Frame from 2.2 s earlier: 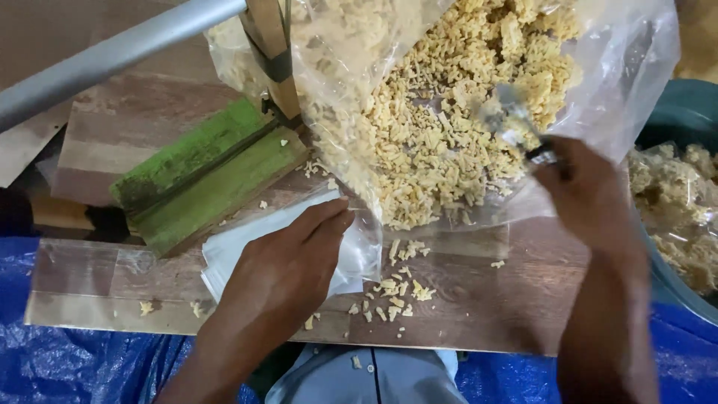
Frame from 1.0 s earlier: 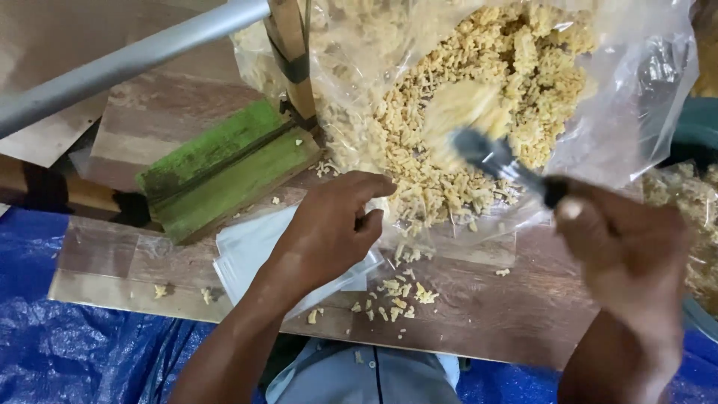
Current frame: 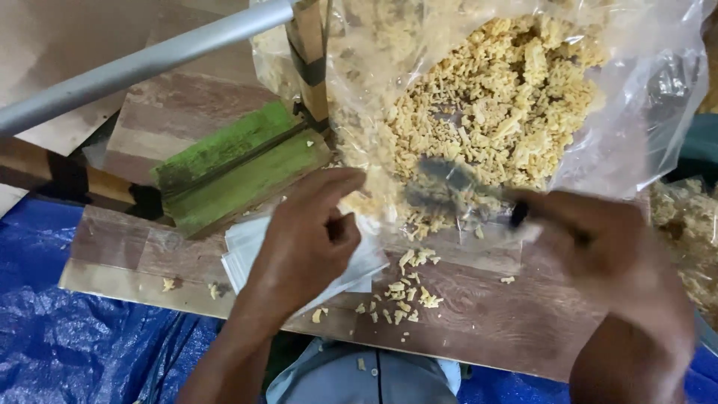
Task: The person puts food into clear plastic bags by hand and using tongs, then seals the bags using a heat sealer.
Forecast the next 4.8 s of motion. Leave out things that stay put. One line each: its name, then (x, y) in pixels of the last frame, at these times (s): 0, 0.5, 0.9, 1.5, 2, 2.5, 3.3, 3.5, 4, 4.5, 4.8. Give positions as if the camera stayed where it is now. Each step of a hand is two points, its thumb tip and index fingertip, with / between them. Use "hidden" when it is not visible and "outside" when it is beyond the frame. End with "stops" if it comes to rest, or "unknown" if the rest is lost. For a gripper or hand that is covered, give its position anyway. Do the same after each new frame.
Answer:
metal tongs: (482, 200) (407, 116) (410, 106) (479, 128) (464, 107) (496, 146) (454, 202) (479, 193) (419, 126) (455, 131) (503, 159)
small clear plastic bag: (370, 208) (358, 219) (367, 224) (409, 200) (405, 206) (411, 197) (396, 187) (389, 187) (381, 193) (387, 192) (403, 181)
left hand: (350, 225)/(363, 175) (336, 237)/(349, 189) (352, 242)/(363, 196) (390, 207)/(408, 169) (386, 214)/(400, 175) (388, 202)/(408, 160) (379, 194)/(392, 152) (373, 196)/(384, 150) (364, 203)/(374, 157) (374, 199)/(385, 156) (390, 188)/(401, 145)
right hand: (526, 225)/(510, 205) (412, 123)/(423, 137) (409, 105)/(418, 130) (508, 137)/(527, 174) (459, 117)/(474, 103) (535, 168)/(536, 190) (467, 228)/(466, 178) (504, 226)/(503, 171) (421, 138)/(435, 111) (469, 143)/(469, 127) (542, 177)/(538, 152)

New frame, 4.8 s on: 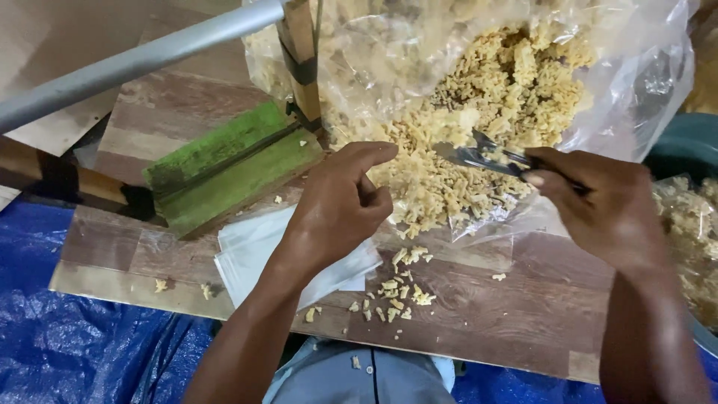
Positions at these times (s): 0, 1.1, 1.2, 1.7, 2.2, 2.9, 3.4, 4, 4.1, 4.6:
metal tongs: (499, 160) (479, 148) (457, 147) (419, 121) (420, 114) (509, 132) (536, 146) (588, 68) (544, 91) (427, 108)
small clear plastic bag: (401, 183) (389, 189) (386, 188) (380, 193) (391, 196) (415, 182) (445, 179) (417, 164) (419, 167) (391, 180)
left hand: (388, 190)/(397, 147) (376, 197)/(383, 148) (374, 198)/(379, 149) (372, 206)/(378, 156) (380, 206)/(387, 157) (416, 172)/(418, 125) (463, 160)/(480, 109) (417, 135)/(424, 81) (405, 150)/(416, 87) (366, 185)/(378, 122)
right hand: (537, 178)/(533, 153) (498, 172)/(503, 153) (469, 170)/(475, 168) (423, 129)/(441, 114) (432, 124)/(444, 139) (551, 169)/(541, 133) (554, 166)/(553, 129) (623, 94)/(617, 58) (569, 112)/(570, 107) (420, 118)/(440, 117)

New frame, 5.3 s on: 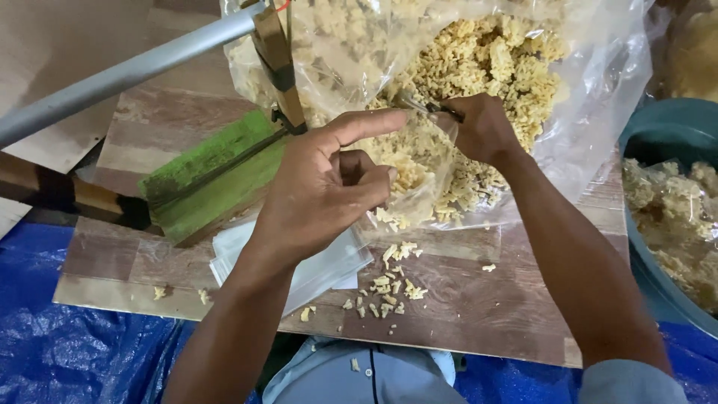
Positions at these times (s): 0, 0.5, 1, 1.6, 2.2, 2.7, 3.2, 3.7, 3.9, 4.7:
metal tongs: (426, 107) (467, 87) (454, 140) (419, 106) (422, 106) (453, 101) (508, 96) (509, 103) (536, 82) (415, 116)
small clear plastic bag: (411, 173) (410, 157) (390, 172) (396, 175) (410, 179) (417, 158) (416, 159) (397, 162) (397, 163) (385, 173)
left hand: (386, 181)/(407, 116) (394, 151)/(405, 99) (364, 177)/(372, 130) (374, 185)/(383, 138) (388, 184)/(396, 137) (398, 166)/(411, 115) (406, 137)/(419, 95) (393, 145)/(401, 97) (391, 143)/(398, 101) (361, 172)/(369, 127)
right hand: (434, 112)/(450, 129) (490, 105)/(488, 113) (455, 166)/(468, 131) (423, 130)/(442, 106) (425, 117)/(440, 121) (472, 115)/(471, 114) (554, 117)/(542, 82) (534, 144)/(521, 71) (547, 126)/(555, 61) (422, 140)/(437, 138)

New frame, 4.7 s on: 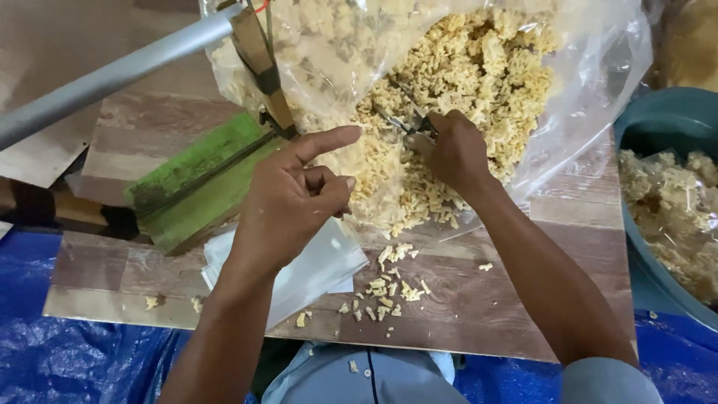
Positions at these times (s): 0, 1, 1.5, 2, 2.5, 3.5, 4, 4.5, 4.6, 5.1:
metal tongs: (406, 114) (450, 112) (450, 134) (458, 133) (490, 96) (403, 144) stops
small clear plastic bag: (374, 180) (397, 179) (383, 178) (378, 178) (379, 175) (373, 180) (363, 192) (312, 189) (301, 188) (264, 204)
left hand: (349, 180)/(356, 133) (376, 170)/(387, 120) (371, 154)/(386, 111) (369, 159)/(378, 112) (368, 163)/(374, 115) (348, 159)/(343, 116) (349, 172)/(344, 147) (268, 181)/(273, 175) (255, 184)/(260, 175) (204, 187)/(213, 183)
right hand: (414, 139)/(429, 137) (470, 132)/(475, 138) (480, 174)/(475, 142) (482, 172)/(492, 104) (506, 133)/(533, 83) (415, 157)/(413, 158) (420, 161)/(413, 163) (382, 163)/(371, 163) (367, 162)/(361, 164) (333, 152)/(335, 155)

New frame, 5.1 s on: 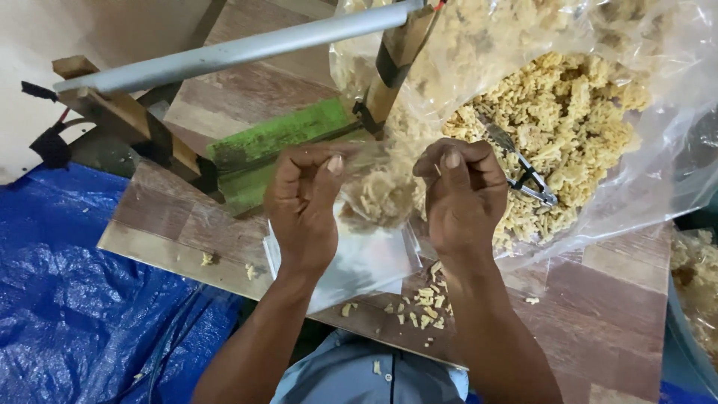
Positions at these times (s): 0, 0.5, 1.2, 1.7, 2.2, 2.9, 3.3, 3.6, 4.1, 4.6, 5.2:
small clear plastic bag: (378, 189) (366, 192) (357, 183) (326, 175) (305, 154) (284, 131) (283, 125) (284, 122) (285, 123) (336, 183) (385, 247)
left hand: (336, 159)/(342, 158) (325, 158)/(343, 156) (313, 161)/(323, 138) (282, 148)/(278, 152) (232, 123)/(248, 133) (200, 104)/(220, 100) (198, 94)/(219, 89) (197, 87)/(211, 79) (201, 94)/(215, 88) (281, 158)/(285, 162) (354, 228)/(352, 231)
right hand: (452, 155)/(453, 158) (430, 158)/(422, 162) (404, 162)/(403, 132) (371, 147)/(372, 137) (355, 103)/(347, 111) (344, 70)/(332, 79) (344, 66)/(334, 72) (341, 59)/(334, 62) (340, 66)/(333, 66) (401, 144)/(386, 148) (459, 209)/(457, 201)

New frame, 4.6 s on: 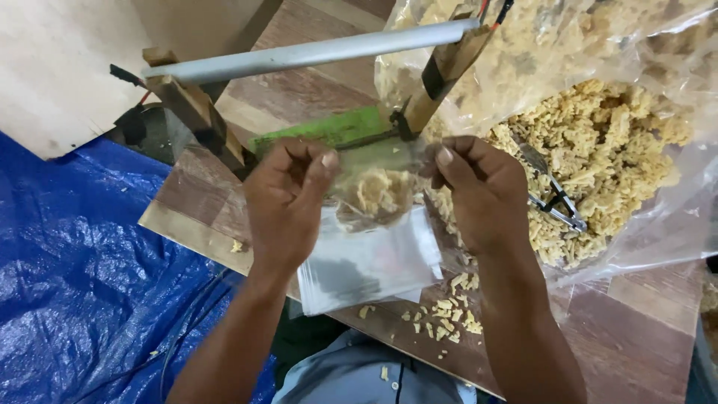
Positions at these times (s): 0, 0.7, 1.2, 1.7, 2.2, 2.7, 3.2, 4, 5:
small clear plastic bag: (376, 185) (418, 251) (456, 284) hidden hidden hidden hidden hidden hidden
small clear plastic bag: hidden hidden hidden (381, 254) (396, 251) (409, 243) (468, 236) (483, 217) (467, 262)
left hand: (328, 156)/(331, 160) (397, 228)/(392, 231) (436, 229)/(439, 224) (375, 230)/(377, 200) (388, 213)/(386, 212) (371, 220)/(375, 203) (357, 234)/(372, 209) (371, 209)/(371, 197) (454, 289)/(450, 257)
right hand: (443, 154)/(427, 156) (491, 223)/(489, 215) (518, 274)/(518, 263) outside (467, 258)/(481, 220) (471, 218)/(466, 212) (567, 219)/(568, 210) (563, 199)/(554, 199) (473, 280)/(476, 273)

